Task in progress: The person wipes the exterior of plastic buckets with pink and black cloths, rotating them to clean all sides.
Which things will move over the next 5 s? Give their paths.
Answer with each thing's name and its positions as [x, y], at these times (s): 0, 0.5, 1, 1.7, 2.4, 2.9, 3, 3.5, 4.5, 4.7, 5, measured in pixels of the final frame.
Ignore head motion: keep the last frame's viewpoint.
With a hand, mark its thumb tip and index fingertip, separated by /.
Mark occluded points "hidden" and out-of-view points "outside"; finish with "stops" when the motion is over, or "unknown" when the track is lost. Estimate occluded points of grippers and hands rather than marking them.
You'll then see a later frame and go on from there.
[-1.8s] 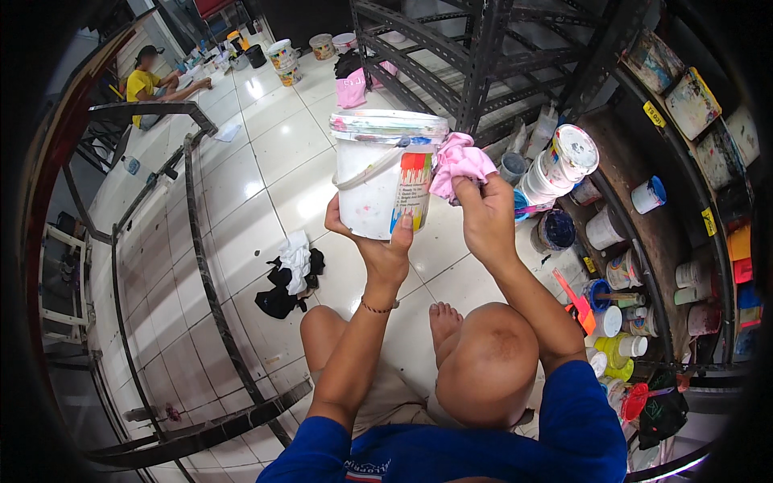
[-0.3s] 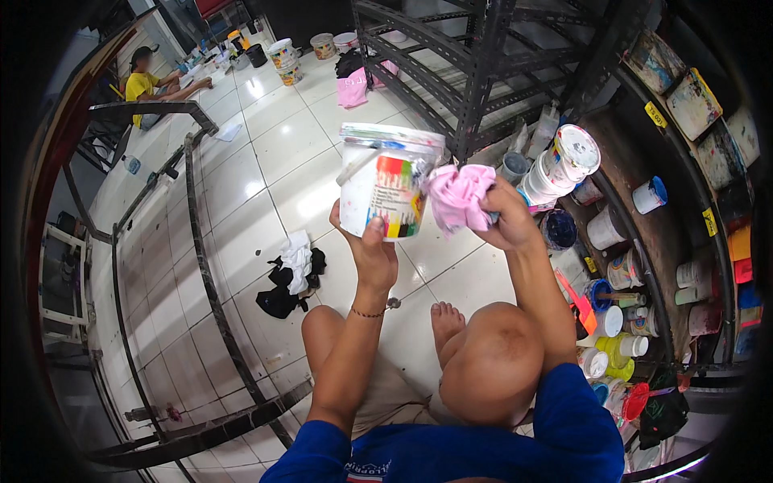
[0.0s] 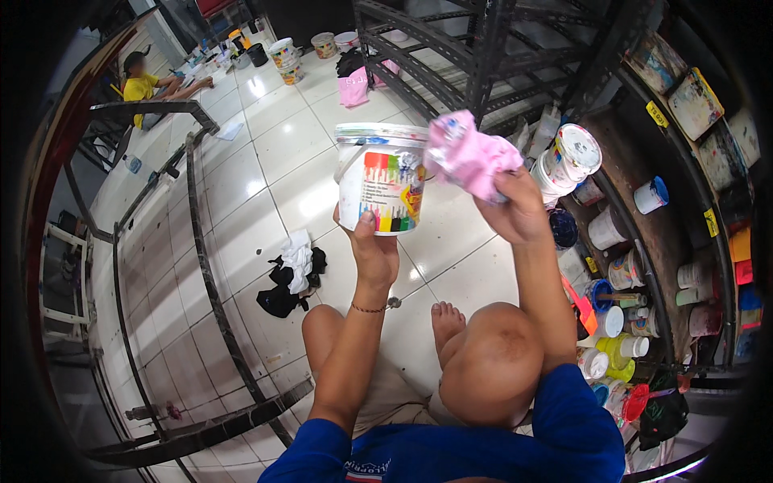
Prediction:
white lidded bucket with colorful label: [382, 179] [381, 179] [374, 177] [373, 176] [376, 170] [373, 170] [374, 164] [399, 153] [369, 162] [368, 153] [371, 149]
paint-stained pink cloth: [471, 157] [434, 157] [414, 164] [450, 151] [444, 158] [438, 163] [453, 158] [382, 165] [459, 154] [410, 175] [418, 201]
left hand: [357, 214]/[360, 185] [385, 214]/[348, 196] [375, 216]/[337, 194] [349, 211]/[357, 181] [360, 207]/[358, 180] [355, 213]/[360, 177] [354, 209]/[360, 170] [383, 210]/[359, 190] [320, 197]/[373, 158] [319, 190]/[368, 151] [327, 186]/[381, 152]
right hand: [491, 177]/[473, 140] [436, 180]/[440, 130] [424, 184]/[417, 150] [442, 171]/[449, 137] [423, 196]/[423, 156] [427, 178]/[437, 144] [431, 176]/[446, 143] [401, 177]/[390, 145] [444, 184]/[452, 147] [418, 195]/[414, 157] [424, 213]/[420, 175]

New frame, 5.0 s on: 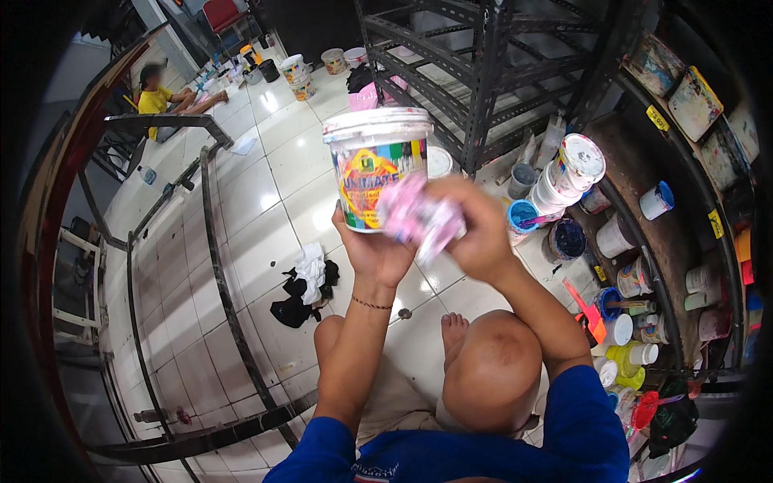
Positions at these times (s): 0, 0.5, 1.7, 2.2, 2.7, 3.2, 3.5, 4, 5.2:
white lidded bucket with colorful label: [378, 165] [383, 185] [292, 238] [214, 243] [230, 238] [256, 233] [303, 227] [304, 255] [309, 224]
paint-stained pink cloth: [419, 215] [485, 125] [444, 240] [432, 229] stops
black cloth: [331, 277] [331, 277] [331, 277] [331, 277] [328, 266] [343, 206] [356, 186] [280, 239] [313, 250]
left hand: [337, 201]/[387, 168] [327, 214]/[380, 177] [268, 279]/[287, 236] [209, 281]/[221, 242] [213, 278]/[226, 243] [227, 278]/[249, 233] [269, 281]/[287, 238] [312, 295]/[271, 251] [294, 299]/[306, 246]
right hand: [427, 226]/[422, 191] [478, 137]/[480, 116] [444, 234]/[439, 234] [402, 220]/[407, 211] [339, 262]/[339, 257] [353, 189]/[363, 184] [350, 131]/[365, 136] [286, 209]/[307, 191] [359, 220]/[335, 207]

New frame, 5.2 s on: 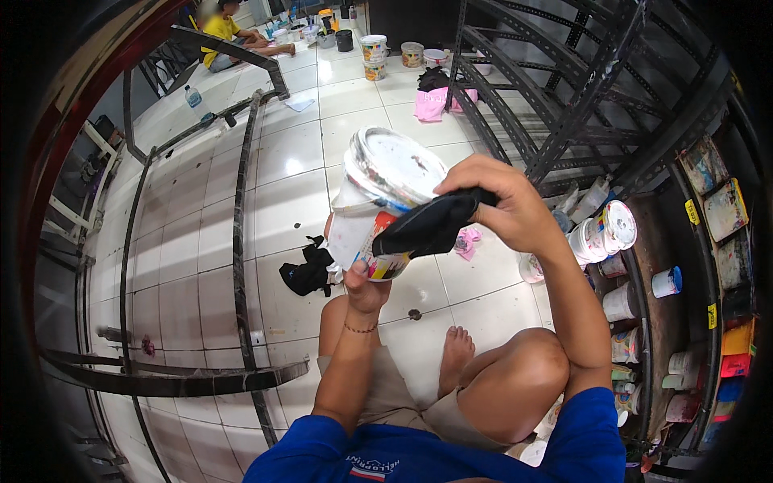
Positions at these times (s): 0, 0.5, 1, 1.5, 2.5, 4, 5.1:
white lidded bucket with colorful label: [386, 199] [383, 202] [426, 227] [430, 226] [429, 223] [403, 178] [391, 181]
black cloth: [429, 225] [422, 220] [490, 167] [459, 181] [506, 199] [491, 284] [637, 260]
left hand: [348, 267]/[372, 219] [365, 278]/[357, 222] [351, 268]/[394, 221] [357, 247]/[412, 218] [374, 232]/[420, 224] [387, 187]/[396, 195] [468, 260]/[469, 262]
right hand: [460, 212]/[446, 193] [469, 208]/[464, 181] [501, 162]/[506, 156] [456, 188]/[459, 175] [489, 177]/[477, 191] [476, 299]/[477, 296] [644, 235]/[639, 239]

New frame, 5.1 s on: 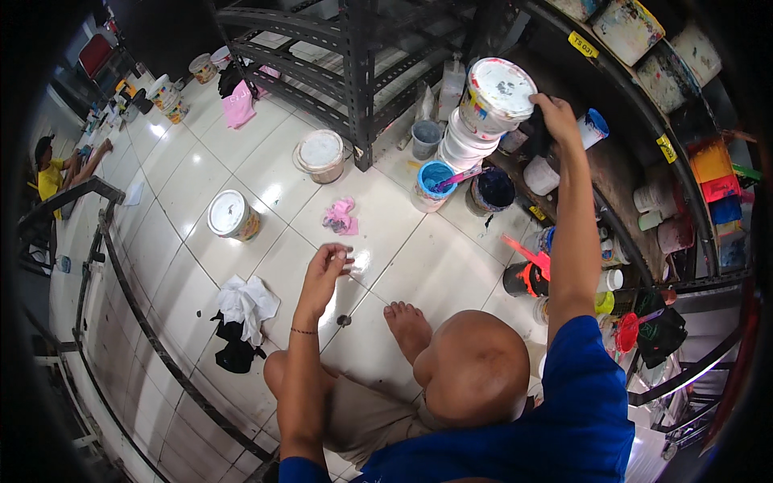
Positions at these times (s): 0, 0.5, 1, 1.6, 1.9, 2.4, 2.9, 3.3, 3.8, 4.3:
black cloth: [540, 130] [525, 113] [352, 174] [334, 231] [278, 249] [273, 221] [312, 184] [258, 223] [278, 199] [288, 163]
white bucket with red and yellow stained lid: [496, 98] [400, 142] [284, 184] [245, 192] [239, 173] [218, 176] [215, 149] [198, 151] [174, 164] [200, 136]
left hand: [343, 251]/[348, 248] [392, 221]/[370, 138] [278, 236]/[291, 184] [227, 264]/[249, 192] [249, 271]/[256, 203] [219, 249]/[239, 190] [173, 243]/[206, 156] [165, 238]/[197, 165] [142, 294]/[167, 172] [132, 284]/[183, 163]
right hand: [532, 97]/[529, 102] [439, 56]/[443, 69] [365, 143]/[360, 106] [327, 243]/[314, 219] [279, 275]/[249, 251] [305, 263]/[289, 262] [304, 174]/[291, 154] [252, 229]/[261, 207] [263, 191]/[271, 154] [286, 226]/[292, 191]

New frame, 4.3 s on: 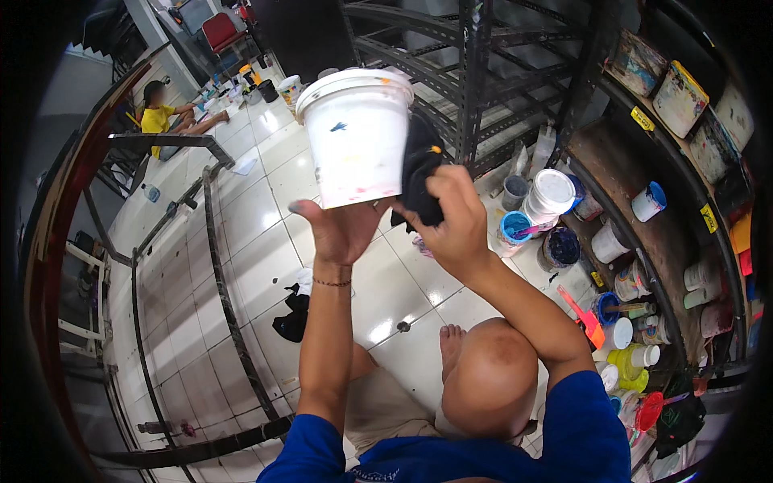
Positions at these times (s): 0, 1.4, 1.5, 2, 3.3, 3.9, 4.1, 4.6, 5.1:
black cloth: [420, 169] [487, 143] [482, 147] [405, 190] [380, 170] [382, 211] [374, 199] [363, 189] [374, 188]
white bucket with red and yellow stained lid: [356, 136] [348, 174] [342, 173] [324, 156] [326, 175] [286, 167] [307, 169] [305, 162] [331, 170]
left hand: [284, 203]/[350, 148] [318, 215]/[394, 153] [314, 217]/[391, 154] [286, 233]/[318, 169] [291, 232]/[332, 166] [256, 252]/[296, 171] [287, 234]/[308, 173] [325, 230]/[309, 180] [357, 228]/[329, 185]
right hand: [406, 209]/[421, 185] [494, 116]/[500, 121] [491, 121]/[494, 122] [400, 208]/[404, 187] [379, 189]/[375, 145] [371, 206]/[367, 156] [350, 196]/[340, 166] [350, 220]/[344, 204] [352, 157]/[358, 143]

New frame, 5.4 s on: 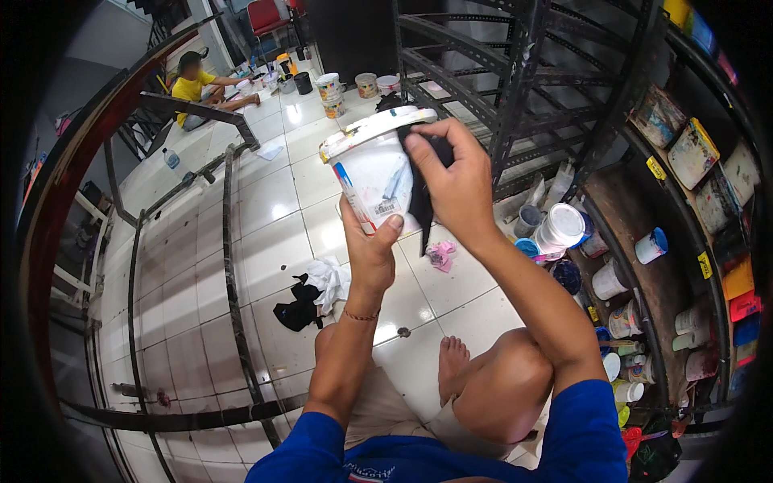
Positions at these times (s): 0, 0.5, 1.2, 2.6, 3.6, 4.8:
black cloth: [424, 181] [404, 186] [406, 175] [431, 118] [418, 134] [459, 173]
white bucket with red and yellow stained lid: [377, 169] [368, 164] [365, 162] [374, 147] [367, 158] [383, 199]
left hand: [394, 218]/[363, 180] [392, 224]/[362, 184] [377, 214]/[361, 174] [397, 188]/[361, 154] [363, 182]/[367, 159] [408, 254]/[359, 206]
right hand: [400, 164]/[406, 154] [380, 194]/[378, 181] [384, 152]/[381, 141] [422, 159]/[415, 115] [411, 182]/[407, 132] [469, 147]/[450, 144]

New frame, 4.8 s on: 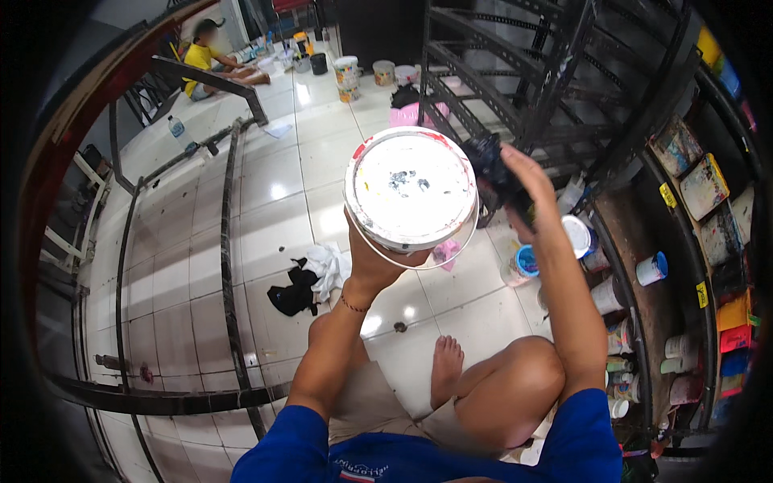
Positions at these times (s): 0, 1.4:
black cloth: [495, 175] [484, 291]
white bucket with red and yellow stained lid: [411, 191] [437, 301]
left hand: [429, 251]/[385, 194] [431, 309]/[427, 285]
right hand: [508, 150]/[488, 145] [456, 254]/[457, 246]

